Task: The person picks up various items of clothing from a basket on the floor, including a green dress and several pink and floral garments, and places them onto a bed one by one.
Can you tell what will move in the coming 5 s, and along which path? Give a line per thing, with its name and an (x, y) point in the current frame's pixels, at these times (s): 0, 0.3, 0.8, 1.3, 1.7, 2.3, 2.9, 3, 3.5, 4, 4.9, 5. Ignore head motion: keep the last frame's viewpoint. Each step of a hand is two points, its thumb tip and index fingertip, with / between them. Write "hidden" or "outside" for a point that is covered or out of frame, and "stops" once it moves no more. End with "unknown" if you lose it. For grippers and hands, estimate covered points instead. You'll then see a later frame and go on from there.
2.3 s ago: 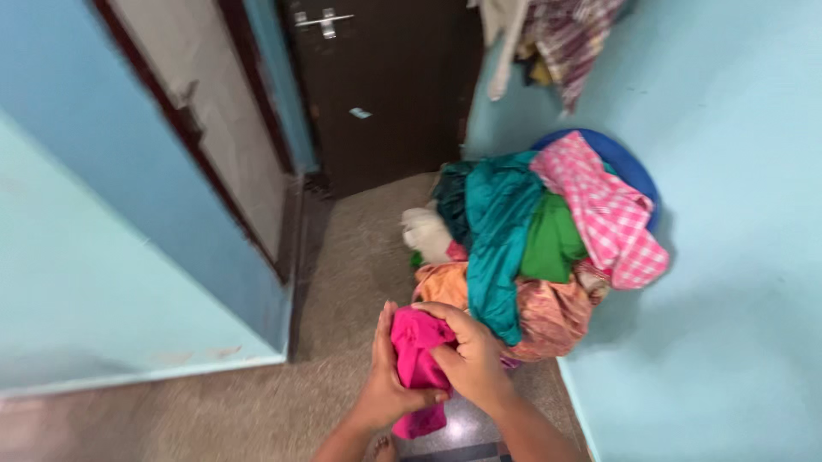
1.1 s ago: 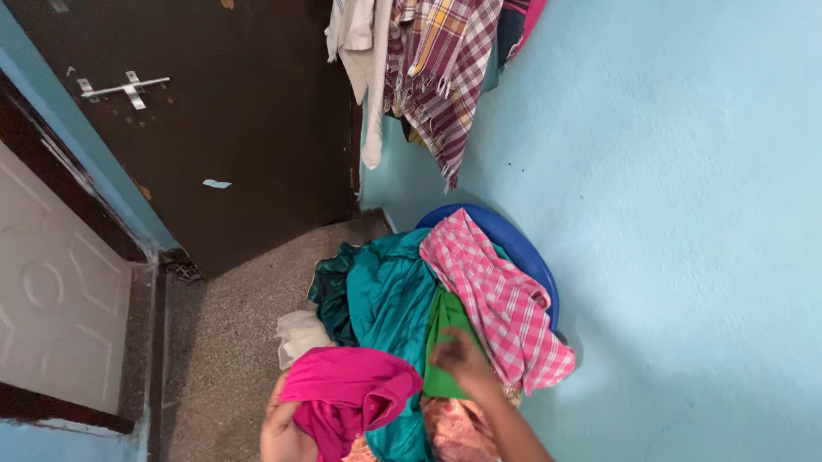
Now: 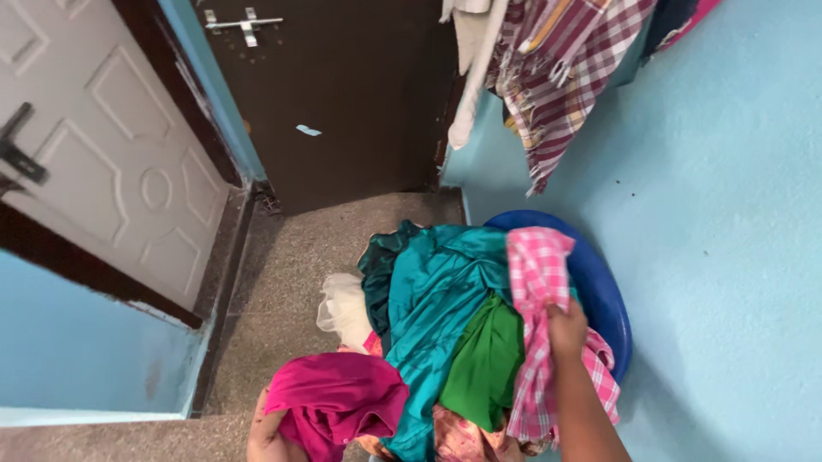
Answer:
magenta garment: (337, 398) (303, 430) outside outside outside outside outside outside hidden hidden hidden hidden
pink plaid garment: (545, 321) (577, 321) (269, 383) outside outside outside outside outside outside outside stops
left hand: (282, 406)/(284, 376) (244, 446)/(250, 408) outside outside outside outside outside outside outside outside outside outside
right hand: (549, 300)/(557, 295) (587, 332)/(601, 318) (314, 387)/(328, 361) outside outside outside outside outside outside outside outside outside

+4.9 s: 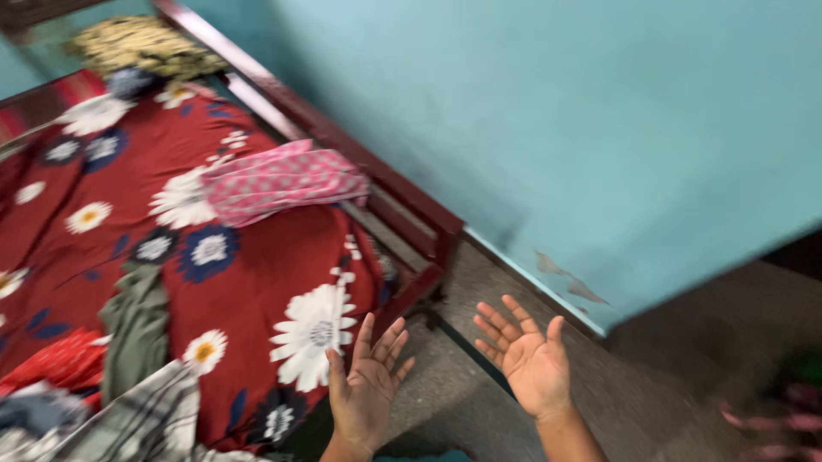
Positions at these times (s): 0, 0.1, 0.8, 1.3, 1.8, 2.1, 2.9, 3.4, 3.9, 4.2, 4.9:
left hand: (327, 346)/(376, 314) (368, 354)/(415, 325) outside outside outside outside outside outside outside outside outside
right hand: (563, 315)/(502, 299) (605, 345)/(539, 324) outside outside outside outside outside outside outside outside outside

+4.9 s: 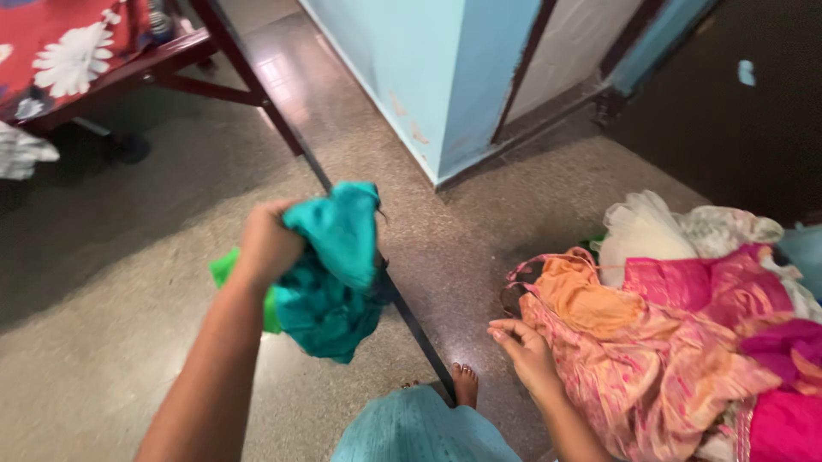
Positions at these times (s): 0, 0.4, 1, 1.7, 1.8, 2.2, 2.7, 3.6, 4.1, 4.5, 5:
dark green embroidered dress with teal lining: (331, 272) (277, 248) (305, 319) (354, 335) (341, 333) (248, 326) (184, 366) (212, 389) (205, 360) (208, 356) (239, 276)
bright green garment: (238, 280) hidden hidden hidden hidden hidden outside outside outside stops
left hand: (309, 229)/(323, 211) (198, 187)/(197, 180) (204, 253)/(177, 223) (262, 339)/(225, 327) (272, 366)/(251, 351) (303, 401)/(275, 391) (257, 378)/(212, 382) (163, 308)/(170, 311) (121, 303)/(126, 319) (203, 270)/(209, 295) (245, 322)/(217, 298)
right hand: (497, 333)/(492, 327) (468, 313)/(464, 301) (383, 294)/(379, 243) (357, 252)/(354, 241) (356, 234)/(354, 224) (312, 234)/(292, 234) (257, 233)/(235, 227) (246, 344)/(243, 322) (306, 277)/(292, 266) (247, 297)/(241, 284) (233, 187)/(223, 185)

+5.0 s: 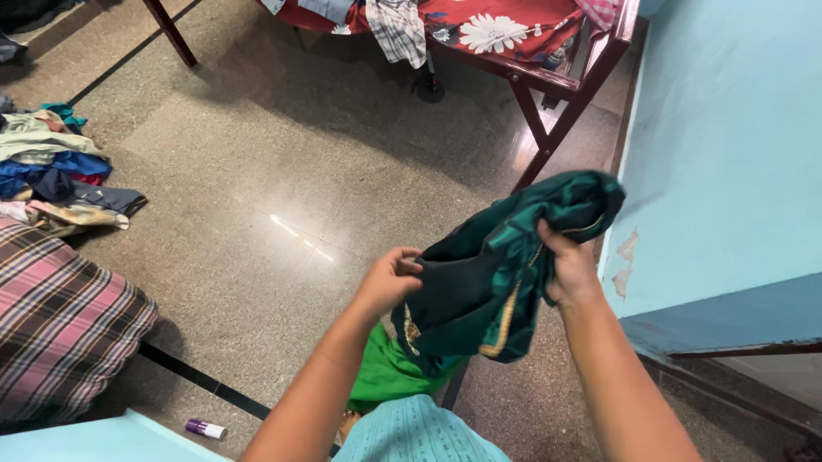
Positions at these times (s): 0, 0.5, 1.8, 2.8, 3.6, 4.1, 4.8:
dark green embroidered dress with teal lining: (488, 276) (592, 272) (435, 274) (537, 276) (477, 330) (444, 332) (476, 302)
left hand: (423, 285)/(423, 250) (460, 332)/(462, 309) (496, 256)/(505, 231) (497, 324)/(497, 315) (475, 270)/(471, 264) (445, 281)/(454, 285) (458, 301)/(445, 297)
right hand: (539, 221)/(532, 210) (775, 232)/(751, 216) (492, 258)/(497, 236) (617, 255)/(600, 237) (529, 300)/(569, 242) (493, 294)/(498, 285) (575, 251)/(541, 243)

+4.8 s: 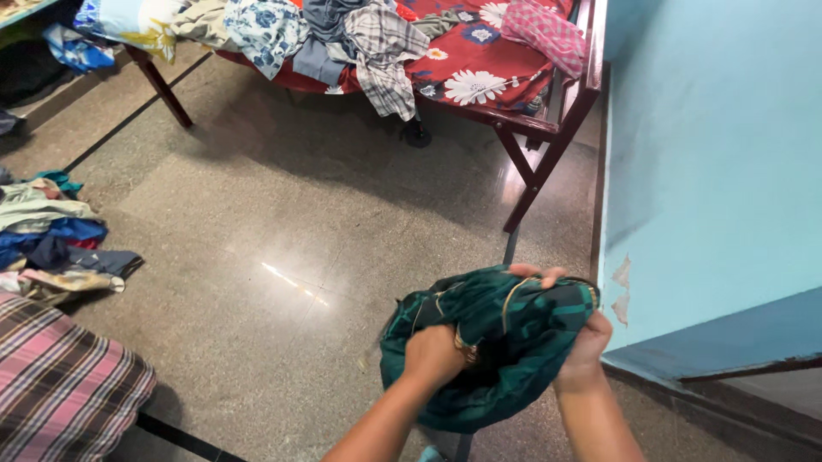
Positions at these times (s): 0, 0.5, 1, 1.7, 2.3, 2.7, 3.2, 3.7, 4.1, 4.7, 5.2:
dark green embroidered dress with teal lining: (491, 344) (433, 328) (393, 342) (382, 337) (379, 325) (391, 332) (389, 322) (392, 329) (392, 325) (381, 282) (415, 287)
left hand: (471, 342)/(457, 339) (420, 246)/(428, 252) (390, 234)/(398, 234) (394, 290)/(389, 244) (376, 243)/(344, 252) (374, 298)/(384, 297) (366, 257)/(390, 240) (395, 271)/(415, 260) (390, 266)/(410, 247) (392, 242)/(400, 201) (409, 292)/(415, 265)
right hand: (584, 291)/(550, 285) (539, 294)/(543, 268) (407, 333)/(420, 318) (414, 260)/(415, 264) (457, 285)/(455, 272) (447, 281)/(437, 273) (459, 295)/(448, 299) (422, 317)/(422, 294) (442, 334)/(444, 294) (454, 287)/(468, 260) (458, 251)/(451, 240)

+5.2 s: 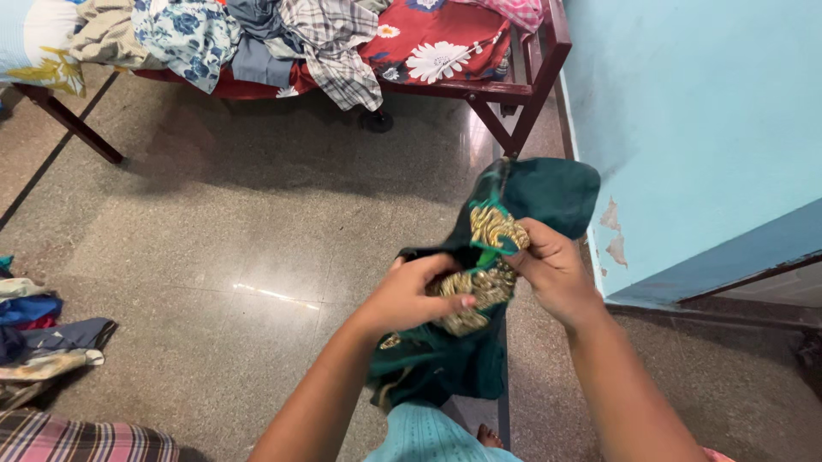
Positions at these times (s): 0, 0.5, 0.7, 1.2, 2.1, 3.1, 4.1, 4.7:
dark green embroidered dress with teal lining: (473, 295) (473, 304) (467, 300) (463, 290) (447, 340) (418, 348) (472, 258) (455, 245)
left hand: (475, 306)/(461, 271) (410, 304)/(375, 286) (413, 301)/(398, 264) (424, 248)/(445, 242) (495, 292)/(500, 246) (471, 303)/(469, 258) (317, 154)/(343, 104) (309, 105)/(307, 96)
right hand: (508, 248)/(496, 238) (573, 237)/(563, 218) (576, 210)/(574, 195) (514, 192)/(509, 170) (453, 321)/(441, 315) (497, 242)/(490, 233) (644, 105)/(645, 99) (690, 105)/(678, 94)

